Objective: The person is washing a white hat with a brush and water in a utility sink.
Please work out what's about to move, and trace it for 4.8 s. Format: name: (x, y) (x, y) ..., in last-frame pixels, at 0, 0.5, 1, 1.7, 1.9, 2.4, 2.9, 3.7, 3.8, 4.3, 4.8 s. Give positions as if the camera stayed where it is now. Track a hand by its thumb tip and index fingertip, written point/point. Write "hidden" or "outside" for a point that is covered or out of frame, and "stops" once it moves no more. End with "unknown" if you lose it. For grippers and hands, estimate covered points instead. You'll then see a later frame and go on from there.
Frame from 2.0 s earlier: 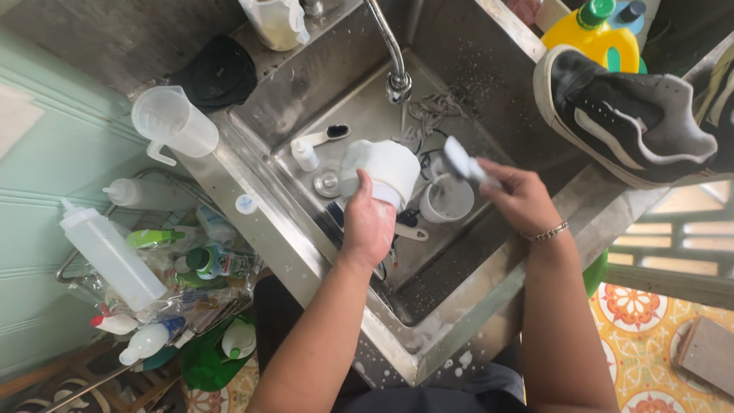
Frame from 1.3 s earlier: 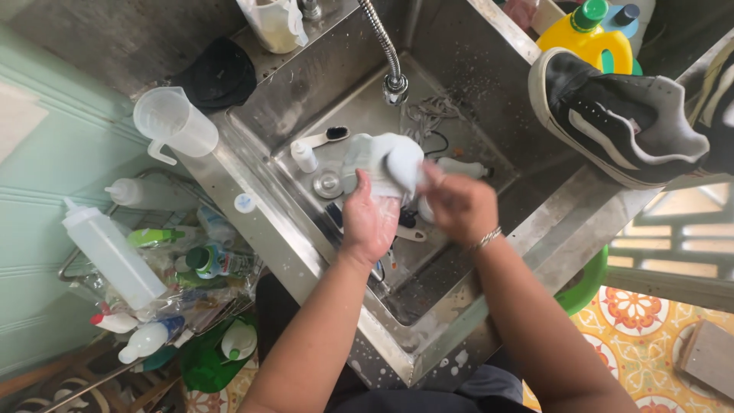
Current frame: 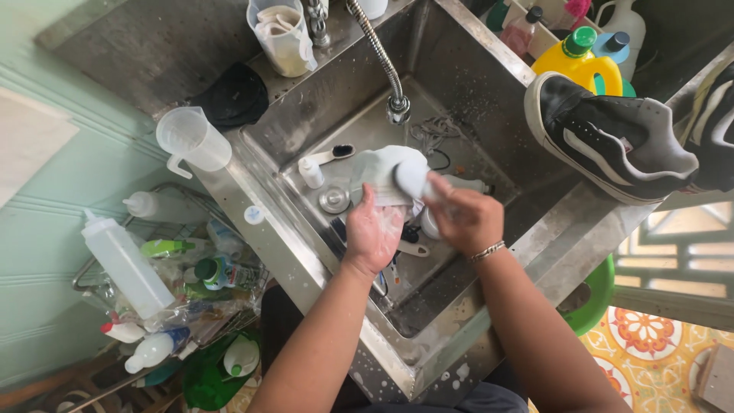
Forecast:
white round-headed scrub brush: (417, 181) (388, 213) (419, 173) (399, 192) (427, 164) (438, 218) (437, 201) (434, 163) (405, 193) (411, 185) (409, 184)
left hand: (363, 179)/(396, 169) (354, 180)/(382, 167) (346, 181)/(371, 164) (346, 179)/(373, 164) (347, 177)/(376, 163) (356, 174)/(379, 163) (338, 170)/(373, 156) (369, 177)/(390, 164) (371, 179)/(390, 166) (362, 177)/(393, 162) (364, 177)/(390, 162)
right hand: (423, 204)/(424, 180) (408, 219)/(409, 191) (421, 199)/(425, 172) (414, 210)/(415, 184) (430, 192)/(435, 167) (449, 221)/(450, 215) (439, 217)/(438, 213) (444, 186)/(440, 161) (426, 216)/(413, 191) (420, 205)/(421, 178) (421, 208)/(420, 182)

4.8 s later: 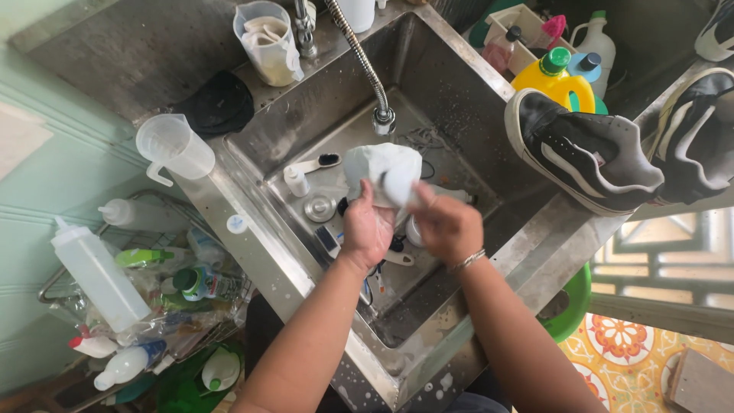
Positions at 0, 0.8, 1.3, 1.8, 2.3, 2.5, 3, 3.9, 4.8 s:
white bucket hat with lavender brim: (378, 172) (384, 174) (376, 172) (374, 169) (374, 160) (380, 170) (396, 193) (385, 170) (382, 184)
white round-headed scrub brush: (403, 188) (403, 192) (404, 186) (405, 187) (434, 218) hidden hidden (407, 185) (413, 193)
left hand: (359, 181)/(384, 167) (363, 179)/(390, 170) (354, 180)/(378, 165) (348, 177)/(374, 163) (354, 173)/(371, 155) (333, 170)/(369, 152) (378, 180)/(383, 165) (367, 174)/(382, 171) (397, 213)/(408, 196)
right hand: (413, 212)/(413, 186) (416, 213)/(417, 189) (414, 209)/(416, 182) (419, 208)/(421, 183) (445, 226)/(453, 224) (427, 230)/(430, 222) (427, 223)/(423, 213) (419, 210)/(417, 178) (426, 214)/(426, 188)

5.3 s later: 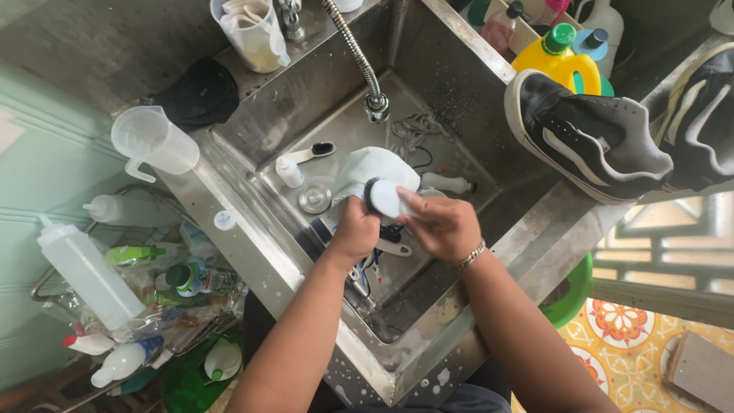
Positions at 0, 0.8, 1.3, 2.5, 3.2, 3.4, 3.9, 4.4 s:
white round-headed scrub brush: (391, 201) (403, 193) (424, 167) hidden (453, 185) (410, 175) (406, 162) (388, 188)
left hand: (381, 206)/(390, 179) (397, 203)/(400, 181) (402, 212)/(408, 192) (385, 199)/(385, 173) (342, 174)/(361, 162) (362, 175)/(382, 170) (363, 173)/(385, 167) (383, 196)/(390, 174)
right hand: (402, 220)/(401, 191) (421, 211)/(416, 186) (429, 188)/(433, 167) (431, 226)/(428, 225) (462, 209)/(452, 187) (425, 198)/(422, 174) (412, 184)/(414, 165) (413, 201)/(409, 168)

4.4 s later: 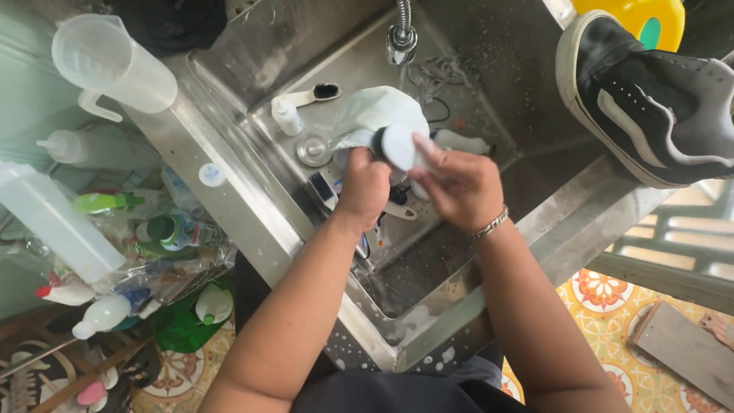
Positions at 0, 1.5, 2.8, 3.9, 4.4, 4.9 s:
white bucket hat with lavender brim: (378, 120) (380, 129) (398, 133) (384, 132) (408, 145) (405, 139)
white round-headed scrub brush: (404, 150) (432, 122) (400, 175) (430, 126) (461, 132) hidden
left hand: (395, 158)/(406, 134) (406, 160)/(415, 140) (408, 187)/(418, 159) (406, 173)/(410, 134) (400, 180)/(400, 129) (389, 180)/(392, 125)
right hand: (430, 168)/(431, 129) (435, 157)/(443, 124) (426, 189)/(428, 155) (436, 157)/(443, 125) (465, 149)/(475, 127) (455, 192)/(454, 181)

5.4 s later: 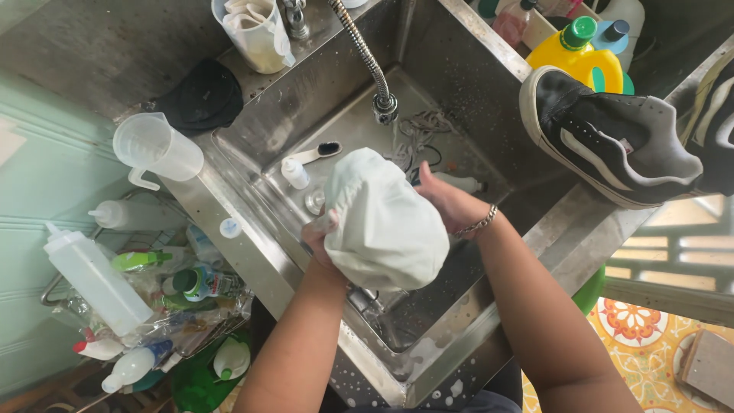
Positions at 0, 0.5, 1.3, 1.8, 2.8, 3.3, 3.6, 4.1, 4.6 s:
white bucket hat with lavender brim: (384, 223) (408, 209) (354, 200) (435, 189) (361, 141) (368, 142) (370, 173) (376, 220) (375, 210)
flexible chrome faucet hose with spray head: (385, 107) (385, 107) (385, 107) (385, 107) (385, 107) (385, 107) (385, 107) (378, 138) (365, 146)
left hand: (328, 213)/(370, 178) (363, 213)/(383, 168) (349, 177)/(333, 156) (406, 189)/(395, 162) (281, 110)/(306, 86) (270, 133)/(287, 115) (297, 170)/(313, 156) (325, 210)/(342, 199) (358, 176)/(375, 165)
right hand: (426, 164)/(390, 197) (440, 196)/(417, 162) (400, 248)/(394, 211) (501, 182)/(515, 209) (377, 19)/outside outside (397, 56)/(378, 67) (381, 119)/(364, 119) (370, 143)/(353, 131)

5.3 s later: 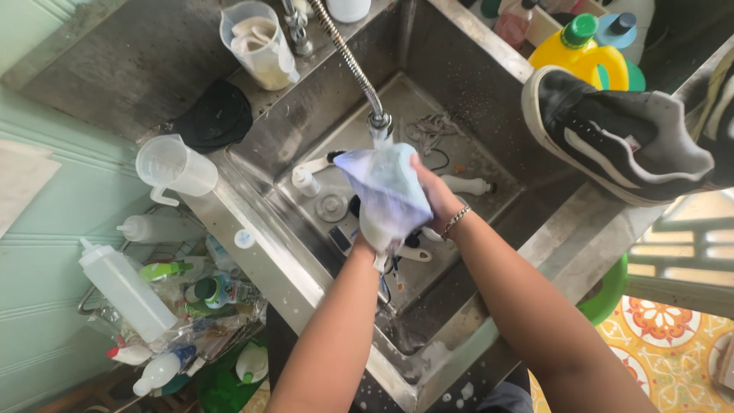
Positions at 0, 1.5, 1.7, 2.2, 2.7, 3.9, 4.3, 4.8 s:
white bucket hat with lavender brim: (387, 193) (390, 160) (392, 157) (381, 159) (386, 156) (373, 148) (378, 140) (370, 136)
left hand: (371, 179)/(392, 165) (370, 144)/(375, 151) (366, 137)/(376, 142) (327, 140)/(345, 146) (371, 147)/(365, 145) (354, 126)/(349, 120) (380, 143)/(371, 131) (385, 146)/(384, 143)
right hand: (414, 162)/(388, 176) (403, 153)/(399, 140) (409, 140)/(401, 139) (415, 144)/(406, 144) (396, 165)/(391, 144) (396, 166)/(390, 157) (388, 169)/(380, 160) (381, 179)/(377, 171)

